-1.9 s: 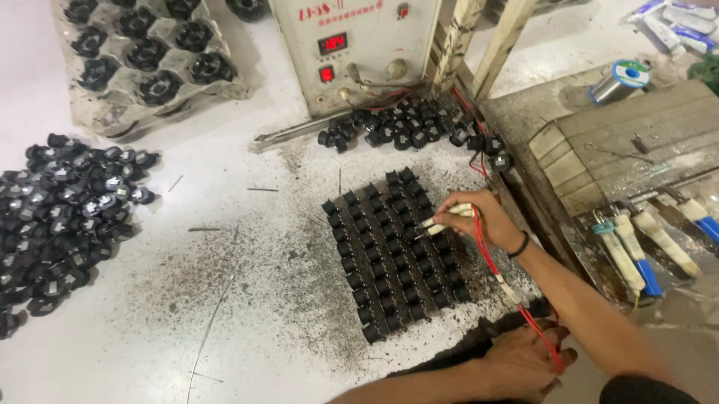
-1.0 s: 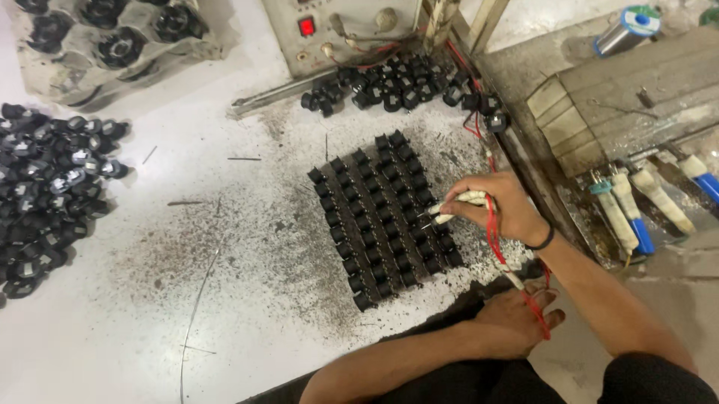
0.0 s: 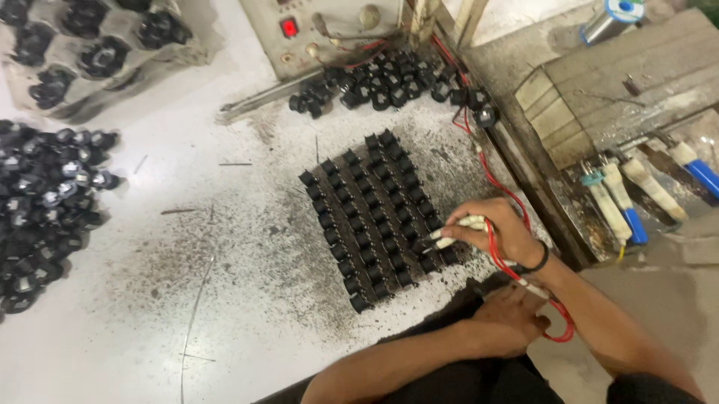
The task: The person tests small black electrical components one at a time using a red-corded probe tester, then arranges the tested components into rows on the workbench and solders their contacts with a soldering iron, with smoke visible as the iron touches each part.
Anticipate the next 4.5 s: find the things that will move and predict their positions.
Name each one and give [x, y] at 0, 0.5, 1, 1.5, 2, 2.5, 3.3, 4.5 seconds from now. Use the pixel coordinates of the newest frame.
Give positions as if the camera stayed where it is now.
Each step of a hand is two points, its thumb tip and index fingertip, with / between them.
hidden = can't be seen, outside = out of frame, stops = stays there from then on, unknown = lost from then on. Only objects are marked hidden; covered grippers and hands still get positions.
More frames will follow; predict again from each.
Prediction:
white test probes with red cord: [458, 230] [474, 245] [472, 253] [448, 254] [451, 263] [457, 270] [451, 278] [451, 283]
left hand: [529, 337]/[544, 326] [518, 335]/[531, 325] [521, 329]/[531, 324] [521, 331]/[524, 326] [528, 323]/[532, 321] [529, 332]/[539, 325] [533, 322]/[541, 310] [530, 322]/[543, 302]
right hand: [447, 233]/[452, 224] [464, 253]/[465, 243] [459, 261]/[464, 249] [432, 264]/[437, 252] [436, 266]/[443, 256] [443, 273]/[451, 263] [436, 278]/[444, 269] [437, 282]/[444, 275]

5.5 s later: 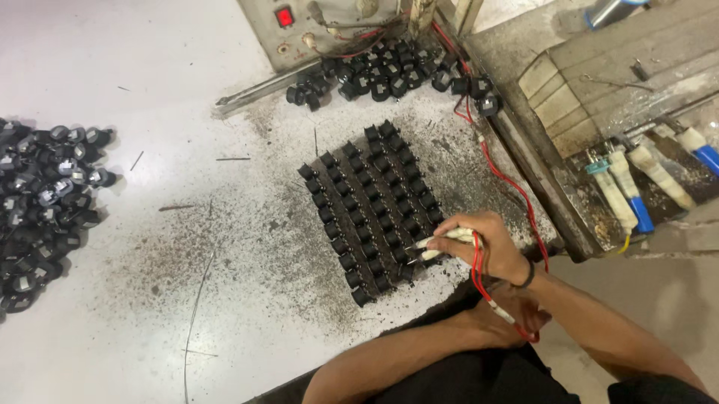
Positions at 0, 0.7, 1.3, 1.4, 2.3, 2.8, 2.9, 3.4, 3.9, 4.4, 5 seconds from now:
white test probes with red cord: [445, 240] [440, 225] [432, 212] [429, 213] [425, 194] [413, 183] [416, 174] [405, 166] [396, 149] [388, 135] [380, 120]
left hand: [543, 320]/[532, 317] [543, 311]/[554, 300] [542, 310]/[544, 298] [540, 313]/[548, 303] [544, 309]/[548, 304] [536, 308]/[549, 296] [540, 312]/[552, 297] [542, 309]/[554, 288] [541, 316]/[559, 279] [538, 313]/[557, 268] [542, 311]/[545, 270]
right hand: [432, 245]/[436, 235] [426, 235]/[431, 225] [421, 220]/[424, 213] [416, 222]/[419, 213] [415, 204]/[419, 192] [402, 188]/[407, 179] [406, 184]/[407, 175] [395, 172]/[402, 165] [383, 161]/[387, 152] [373, 144]/[379, 136] [366, 126]/[371, 123]

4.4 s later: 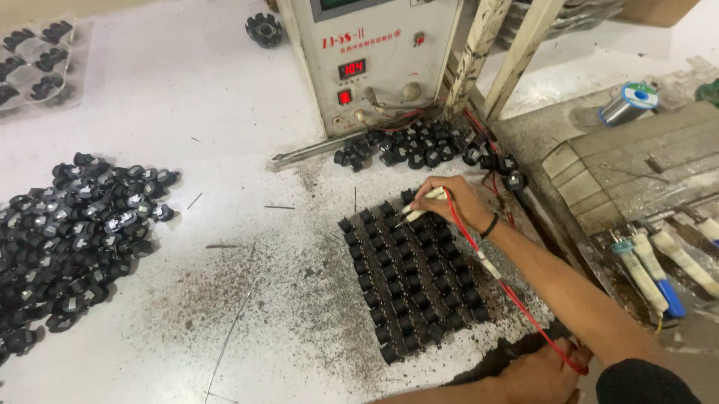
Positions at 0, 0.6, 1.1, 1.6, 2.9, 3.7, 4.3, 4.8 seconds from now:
white test probes with red cord: [426, 202] [418, 188] [401, 194] [405, 198] [424, 226] [432, 249] [441, 264] [432, 275]
left hand: [576, 400]/[594, 350] [580, 398]/[581, 352] [579, 398]/[580, 353] [583, 396]/[587, 352] [574, 390]/[591, 355] [578, 388]/[590, 360] [577, 386]/[588, 362] [573, 392]/[592, 368]
right hand: [411, 209]/[416, 202] [405, 193]/[409, 190] [392, 199]/[397, 193] [395, 201]/[400, 196] [414, 232]/[417, 224] [422, 255]/[425, 246] [431, 272]/[434, 261] [422, 278]/[426, 268]

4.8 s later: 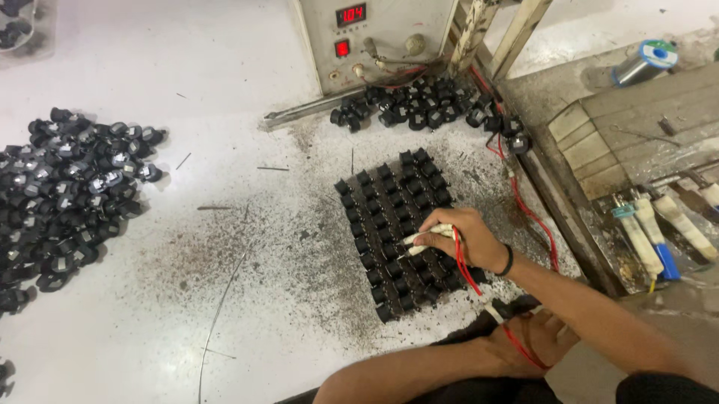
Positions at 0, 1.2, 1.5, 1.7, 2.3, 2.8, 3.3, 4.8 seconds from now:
white test probes with red cord: [429, 238] [443, 272] [442, 271] [456, 286] [448, 287] [421, 294] [416, 276] [409, 233]
left hand: [560, 350]/[580, 329] [554, 361]/[565, 346] [552, 355]/[563, 341] [555, 358]/[567, 343] [552, 357]/[564, 341] [554, 363]/[565, 345] [552, 355]/[564, 338] [563, 349]/[571, 328]
right hand: [419, 240]/[423, 231] [432, 278]/[436, 266] [429, 277]/[435, 266] [446, 296]/[450, 281] [436, 296]/[438, 284] [412, 304]/[414, 290] [406, 281]/[412, 270] [395, 240]/[401, 232]

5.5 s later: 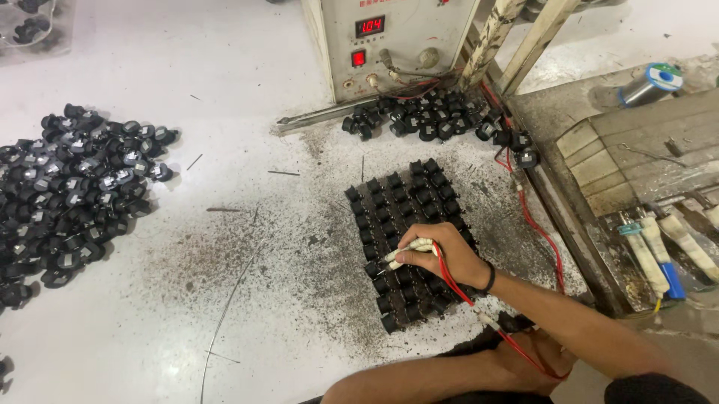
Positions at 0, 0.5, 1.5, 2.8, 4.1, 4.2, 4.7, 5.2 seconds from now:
white test probes with red cord: [408, 251] [415, 236] [406, 217] [396, 185] [388, 172] [435, 155] hidden hidden
left hand: [562, 366]/[568, 348] [566, 377]/[592, 348] [563, 379]/[594, 337] [579, 376]/[581, 341] [581, 364]/[576, 310] [580, 365]/[574, 295] [172, 396]/outside [235, 381]/[226, 380]
right hand: [400, 257]/[404, 248] [405, 242]/[407, 235] [396, 222]/[399, 216] [387, 191]/[391, 185] [390, 176]/[391, 172] [431, 156]/[430, 154] [541, 67]/[516, 53] [373, 206]/[354, 206]

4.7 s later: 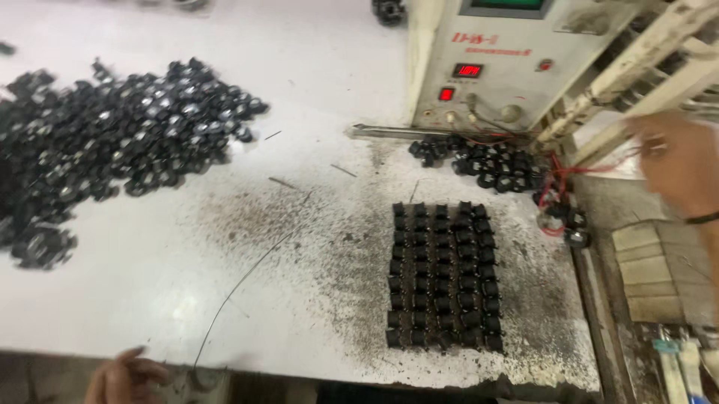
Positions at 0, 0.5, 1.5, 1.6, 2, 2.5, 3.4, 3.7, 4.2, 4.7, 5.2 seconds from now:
clear plastic tray with round cups: hidden outside [146, 318] [180, 291] [191, 290] stops
bunch of small black components: [399, 224] [399, 226] [365, 185] [334, 197] [340, 223] stops
bunch of small black components: [397, 270] [397, 270] [397, 270] [397, 270] [395, 268] [364, 244] [295, 180] stops
bunch of small black components: [394, 322] [394, 322] [394, 322] [394, 322] [392, 322] [400, 313] [268, 153] [268, 151] stops
bunch of small black components: hidden hidden hidden hidden hidden hidden [334, 244] [293, 261] stops
bunch of small black components: hidden hidden hidden hidden hidden hidden hidden hidden [403, 249] [283, 209] [283, 209]
bunch of small black components: hidden hidden hidden hidden hidden hidden hidden [421, 315] [423, 315] [340, 244] [257, 181]
bunch of small black components: hidden hidden hidden hidden hidden hidden hidden hidden hidden [440, 220] [398, 200]
left hand: [171, 330]/[142, 326] [227, 340]/[220, 337] [346, 234]/[339, 221] [371, 230]/[357, 218] [402, 356]/[393, 300] [416, 344]/[397, 294] [300, 156]/[272, 137] [304, 160]/[274, 145] [422, 347]/[418, 292] [361, 267]/[354, 229] [282, 185]/[253, 170]
right hand: [617, 160]/[597, 140] [409, 231]/[391, 225] [376, 194]/[357, 181] [343, 202]/[330, 191] [417, 263]/[385, 265] [385, 239]/[364, 241] [362, 234]/[344, 234] [379, 245]/[346, 258] [409, 254]/[389, 251] [439, 212]/[411, 224] [413, 222]/[399, 219]

